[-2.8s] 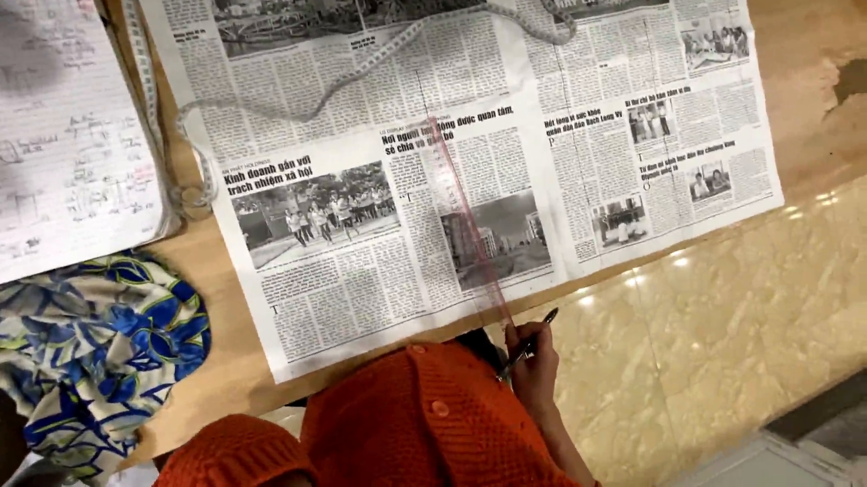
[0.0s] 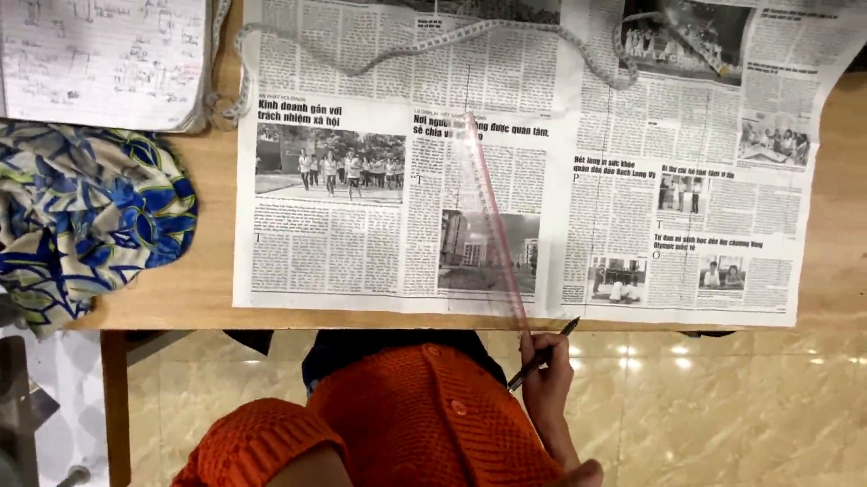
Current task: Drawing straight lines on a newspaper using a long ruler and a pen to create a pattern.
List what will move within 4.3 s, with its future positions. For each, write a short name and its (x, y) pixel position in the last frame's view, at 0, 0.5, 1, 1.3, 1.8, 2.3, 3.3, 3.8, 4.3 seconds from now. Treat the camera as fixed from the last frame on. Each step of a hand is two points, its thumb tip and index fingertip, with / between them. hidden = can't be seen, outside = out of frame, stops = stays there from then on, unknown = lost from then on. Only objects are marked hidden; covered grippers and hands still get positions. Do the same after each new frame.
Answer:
long clear pink ruler: (512, 298) (500, 299) (479, 309) (459, 308) (447, 302) stops
black pen: (543, 353) (526, 359) (497, 370) (475, 367) (462, 357) stops
right hand: (524, 338)/(536, 348) (508, 342)/(519, 354) (478, 358)/(492, 364) (463, 344)/(470, 358) (453, 335)/(461, 349) (452, 325)/(459, 340) (455, 327)/(461, 343) stops

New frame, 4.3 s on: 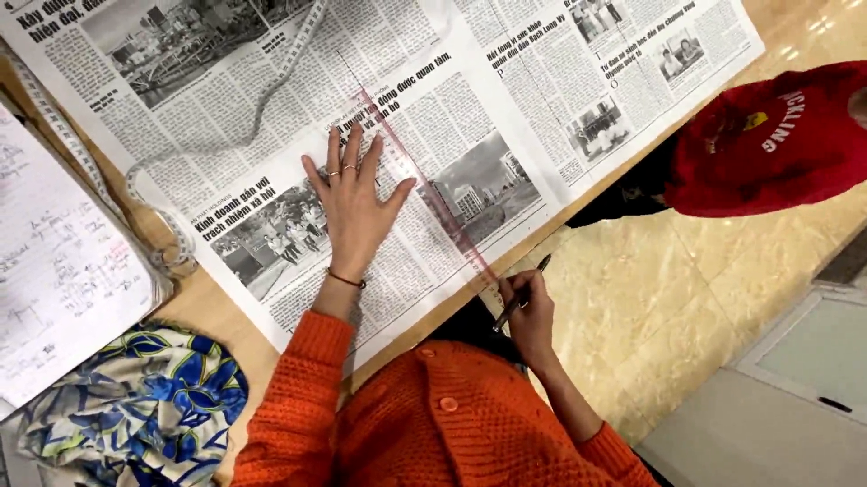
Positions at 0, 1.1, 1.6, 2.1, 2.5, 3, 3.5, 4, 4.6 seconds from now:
black pen: (522, 294) (520, 292) (519, 295) (519, 290) (520, 290) (521, 289) (506, 185) (367, 50) (425, 153)
left hand: (417, 178)/(380, 142) (413, 176)/(378, 138) (413, 175)/(375, 133) (420, 183)/(386, 145) (418, 182)/(387, 147) (418, 184)/(386, 148) (417, 197)/(383, 147) stops
right hand: (501, 282)/(513, 289) (500, 281)/(514, 290) (501, 283)/(514, 291) (495, 277)/(510, 286) (498, 278)/(513, 286) (501, 277)/(515, 281) (465, 178)/(460, 172) (341, 74)/(348, 78) (410, 151)/(397, 136)

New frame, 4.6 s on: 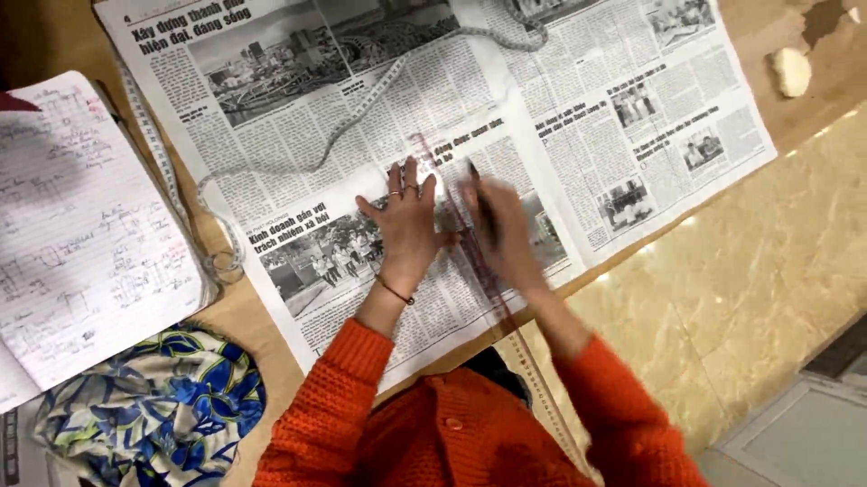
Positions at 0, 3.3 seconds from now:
long clear pink ruler: (503, 314) (571, 168)
black pen: (482, 203) (670, 142)
left hand: (459, 241)/(434, 169) (768, 134)/(817, 126)
right hand: (470, 199)/(459, 184) (648, 169)/(666, 172)

